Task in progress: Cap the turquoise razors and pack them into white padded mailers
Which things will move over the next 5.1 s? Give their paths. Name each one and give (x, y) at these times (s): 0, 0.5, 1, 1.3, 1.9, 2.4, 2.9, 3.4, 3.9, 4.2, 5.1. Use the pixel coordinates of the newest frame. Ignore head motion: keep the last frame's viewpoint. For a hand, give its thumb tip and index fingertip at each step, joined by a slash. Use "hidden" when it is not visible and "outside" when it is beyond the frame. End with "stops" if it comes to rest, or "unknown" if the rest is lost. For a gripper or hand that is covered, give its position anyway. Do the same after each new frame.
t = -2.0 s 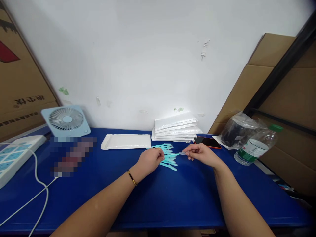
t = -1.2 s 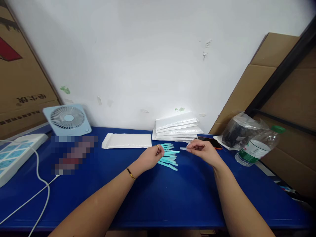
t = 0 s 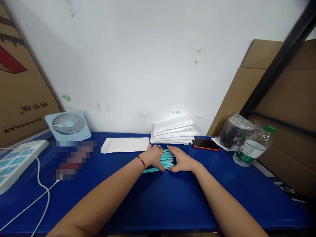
white padded mailer: (126, 145) (126, 145) (126, 145) (126, 145) (126, 145) (125, 145) (125, 177) (131, 170) (139, 175) (146, 165) (157, 185)
bunch of turquoise razors: (166, 159) (167, 164) (165, 165) (171, 171) (167, 169) (178, 176) (190, 166) (181, 159) (166, 159) (166, 154) hidden
left hand: (164, 171)/(163, 154) (165, 169)/(165, 163) (175, 161)/(172, 158) (168, 167)/(166, 165) (161, 172)/(159, 170) (152, 158)/(148, 142) (125, 181)/(124, 177) (130, 182)/(140, 155) (147, 184)/(151, 155) (147, 175)/(150, 149) (146, 183)/(167, 177)
right hand: (171, 172)/(167, 147) (173, 169)/(169, 164) (152, 151)/(159, 154) (165, 166)/(170, 167) (172, 175)/(173, 170) (169, 186)/(178, 187) (182, 175)/(191, 177) (187, 160)/(185, 159) (176, 150)/(176, 152) (177, 143)/(178, 146) (171, 204)/(172, 202)

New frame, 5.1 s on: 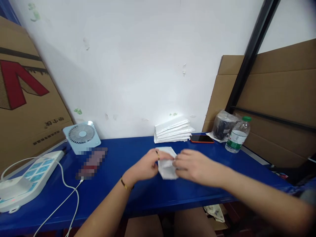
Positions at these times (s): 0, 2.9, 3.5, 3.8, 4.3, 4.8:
white padded mailer: (167, 165) (138, 136) stops
white padded mailer: (171, 124) (168, 121) (162, 145) (161, 138) (145, 136) (137, 120)
bunch of turquoise razors: hidden hidden hidden (183, 158) (173, 158) (171, 160)
right hand: (178, 174)/(179, 175) (178, 115)/(173, 115) (181, 155)/(176, 157) (181, 154)/(179, 154) (185, 149)/(184, 149) (184, 154)/(181, 148)

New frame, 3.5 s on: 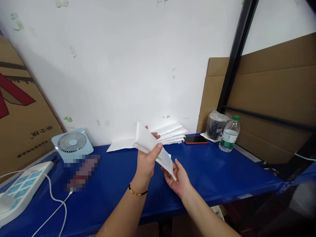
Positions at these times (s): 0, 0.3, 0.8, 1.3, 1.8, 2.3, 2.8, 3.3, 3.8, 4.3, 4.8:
white padded mailer: (154, 149) (151, 142) (135, 141) (126, 126) (143, 151) (124, 149) (123, 157) (119, 157) stops
bunch of turquoise razors: hidden (175, 162) (165, 162) (161, 165) (161, 165) (161, 165) (161, 165) (167, 168) (168, 171) stops
left hand: (159, 143)/(146, 129) (156, 137)/(143, 124) (140, 132)/(132, 124) (130, 120)/(125, 114) (124, 139)/(128, 138) (114, 141)/(117, 140) (122, 149)/(104, 144) (176, 179)/(169, 160) (154, 158)/(155, 158) (156, 154)/(156, 156) (157, 154)/(157, 157)
right hand: (174, 158)/(168, 161) (175, 157)/(173, 157) (178, 152)/(177, 152) (176, 157)/(174, 151) (163, 157)/(163, 154) (165, 162)/(165, 162) (191, 150)/(188, 147) (171, 160)/(166, 156) (174, 160)/(173, 158) (173, 154)/(174, 154) (172, 154)/(172, 155)

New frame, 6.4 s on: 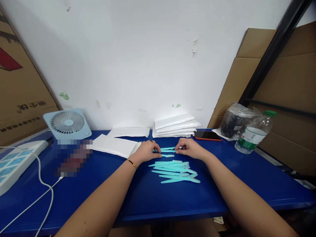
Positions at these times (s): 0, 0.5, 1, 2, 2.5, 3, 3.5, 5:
left hand: (163, 155)/(161, 153) (166, 154)/(163, 152) (169, 161)/(166, 161) (166, 156)/(163, 157) (172, 162)/(168, 160) (171, 160)/(168, 158) (171, 162)/(167, 163) (171, 165)/(168, 164)
right hand: (177, 152)/(176, 151) (184, 152)/(184, 151) (177, 162)/(178, 162) (185, 158)/(187, 157) (182, 163)/(184, 162) (187, 159)/(188, 158) (186, 165)/(187, 163) (186, 167)/(188, 167)

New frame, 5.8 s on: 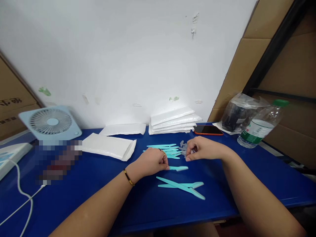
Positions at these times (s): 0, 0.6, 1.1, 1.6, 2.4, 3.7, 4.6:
bunch of turquoise razors: (169, 154) (169, 154) (169, 154) (169, 154) (169, 154) (171, 164) (169, 163)
clear plastic razor caps: (183, 149) (187, 151) (192, 159) stops
left hand: (169, 168)/(166, 168) (164, 155)/(162, 156) (171, 160)/(167, 160) (169, 163)/(165, 164) (175, 176)/(170, 176) (174, 161)/(170, 148) (159, 153)/(158, 154)
right hand: (188, 161)/(189, 160) (183, 157)/(184, 156) (188, 148)/(188, 148) (190, 162)/(189, 160) (197, 179)/(193, 173) (179, 143)/(177, 144) (184, 150)/(185, 149)

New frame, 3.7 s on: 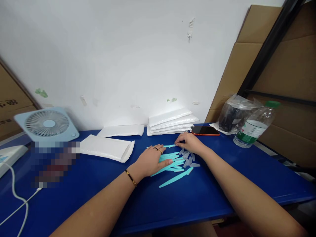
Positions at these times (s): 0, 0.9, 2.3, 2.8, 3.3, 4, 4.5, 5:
left hand: (172, 162)/(168, 149) (157, 153)/(156, 155) (158, 149)/(158, 150) (159, 154)/(158, 157) (159, 150)/(158, 151) (160, 149)/(159, 150) (161, 154)/(159, 156) (159, 153)/(157, 155)
right hand: (177, 144)/(175, 145) (182, 150)/(182, 150) (175, 147)/(174, 147) (184, 144)/(182, 144) (181, 145)/(177, 145) (175, 147)/(171, 147) (184, 153)/(183, 152) (182, 152)/(183, 152)

